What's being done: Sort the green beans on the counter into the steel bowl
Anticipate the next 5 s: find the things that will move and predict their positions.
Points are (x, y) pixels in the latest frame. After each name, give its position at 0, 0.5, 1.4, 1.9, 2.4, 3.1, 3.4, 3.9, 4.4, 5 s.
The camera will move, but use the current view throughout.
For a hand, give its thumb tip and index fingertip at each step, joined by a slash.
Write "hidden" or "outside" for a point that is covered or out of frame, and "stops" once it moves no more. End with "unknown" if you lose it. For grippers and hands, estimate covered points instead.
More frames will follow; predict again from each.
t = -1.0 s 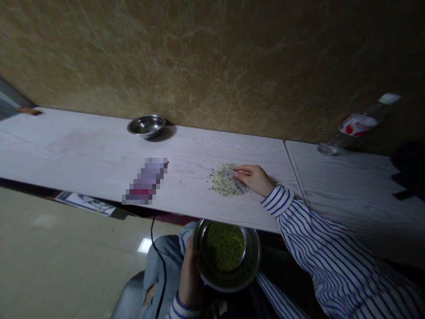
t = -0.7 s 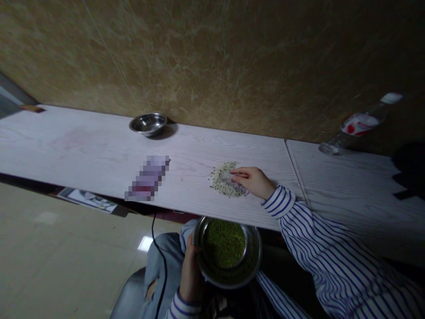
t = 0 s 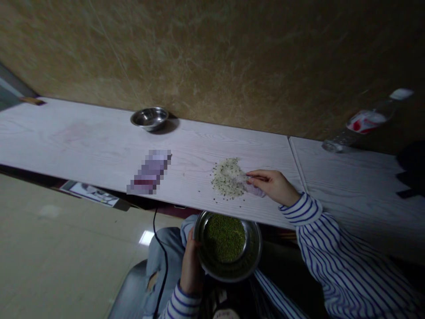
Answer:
clear plastic protractor: (250, 184) (240, 184) (259, 198) (262, 197) (263, 196) (257, 197) (254, 198) (249, 195) (248, 198) (244, 196)
right hand: (247, 180)/(241, 177) (240, 180)/(233, 177) (263, 192)/(256, 188) (265, 190)/(258, 187) (265, 191)/(258, 187) (259, 193)/(252, 189) (255, 194)/(248, 190) (251, 192)/(244, 188) (251, 193)/(244, 190) (245, 192)/(238, 188)

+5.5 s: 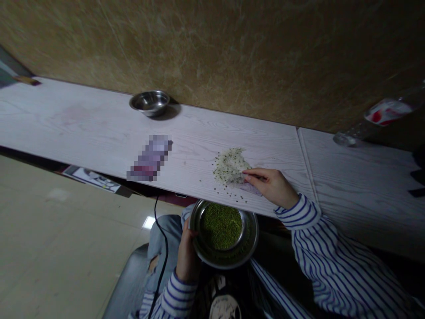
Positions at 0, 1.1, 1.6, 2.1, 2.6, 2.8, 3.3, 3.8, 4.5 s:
clear plastic protractor: (243, 182) (235, 188) (228, 181) (201, 174) (188, 182) (192, 189) (207, 192) (222, 189) (242, 182)
right hand: (246, 178)/(239, 174) (238, 183)/(230, 179) (230, 177)/(222, 173) (205, 168)/(196, 165) (187, 175)/(180, 176) (191, 183)/(184, 184) (204, 190)/(197, 191) (222, 184)/(214, 182) (242, 178)/(235, 175)

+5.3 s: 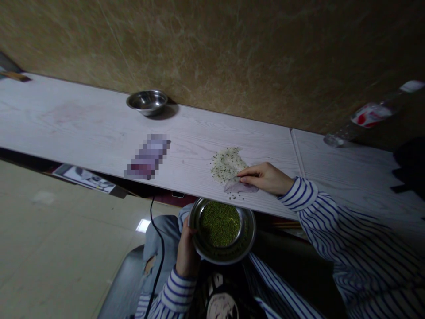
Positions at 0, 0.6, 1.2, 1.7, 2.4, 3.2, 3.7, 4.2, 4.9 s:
clear plastic protractor: (240, 185) (242, 191) (231, 184) (230, 169) (219, 138) (200, 159) (209, 174) (225, 164) (228, 173)
right hand: (240, 180)/(233, 178) (244, 185)/(236, 181) (231, 182)/(224, 175) (232, 168)/(226, 162) (222, 136)/(216, 132) (201, 154)/(194, 153) (211, 168)/(204, 170) (228, 159)/(219, 157) (230, 169)/(222, 166)

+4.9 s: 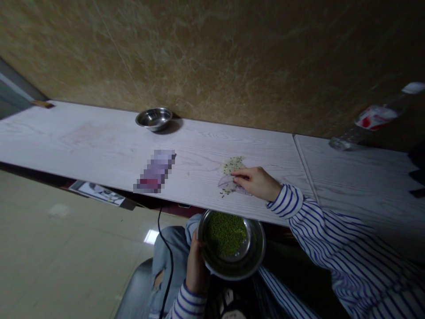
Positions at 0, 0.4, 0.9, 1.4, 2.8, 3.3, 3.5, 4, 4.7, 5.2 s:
clear plastic protractor: (232, 183) (238, 181) (242, 180) (249, 177) (252, 196) (252, 197) (251, 199) (252, 200) (246, 200) (250, 194)
right hand: (235, 179)/(227, 176) (239, 177)/(232, 173) (245, 177)/(237, 172) (252, 173)/(245, 169) (255, 191)/(246, 187) (255, 192)/(247, 190) (254, 194)/(246, 191) (256, 196)/(248, 193) (250, 195)/(242, 192) (254, 190)/(246, 186)

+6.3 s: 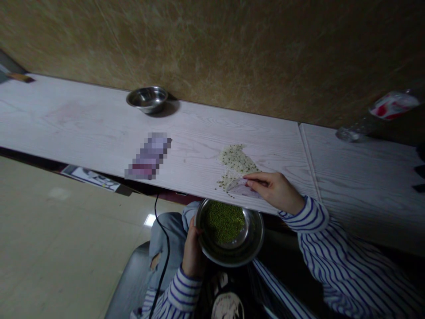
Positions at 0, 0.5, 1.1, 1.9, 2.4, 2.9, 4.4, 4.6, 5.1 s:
clear plastic protractor: (244, 186) (246, 183) (242, 185) (239, 183) (243, 180) (235, 181) (232, 176) (237, 176) (240, 177)
right hand: (248, 182)/(239, 179) (248, 178)/(240, 174) (245, 181)/(237, 177) (242, 179)/(235, 175) (244, 176)/(238, 172) (239, 177)/(232, 174) (237, 170)/(228, 168) (242, 170)/(232, 168) (245, 172)/(236, 168)

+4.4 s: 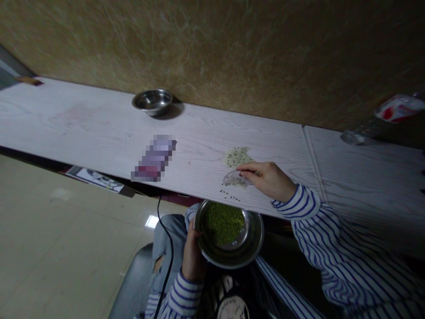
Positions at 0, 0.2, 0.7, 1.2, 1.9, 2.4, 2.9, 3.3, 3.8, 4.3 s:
clear plastic protractor: (238, 178) (242, 178) (246, 179) (241, 184) (248, 184) (243, 186) (244, 182) (241, 182) (236, 183) (235, 187)
right hand: (243, 173)/(233, 170) (247, 173)/(237, 170) (250, 175)/(241, 171) (245, 179)/(237, 176) (251, 180)/(244, 175) (247, 181)/(239, 178) (246, 178)/(239, 174) (245, 177)/(238, 173) (240, 178)/(231, 174) (238, 181)/(229, 178)

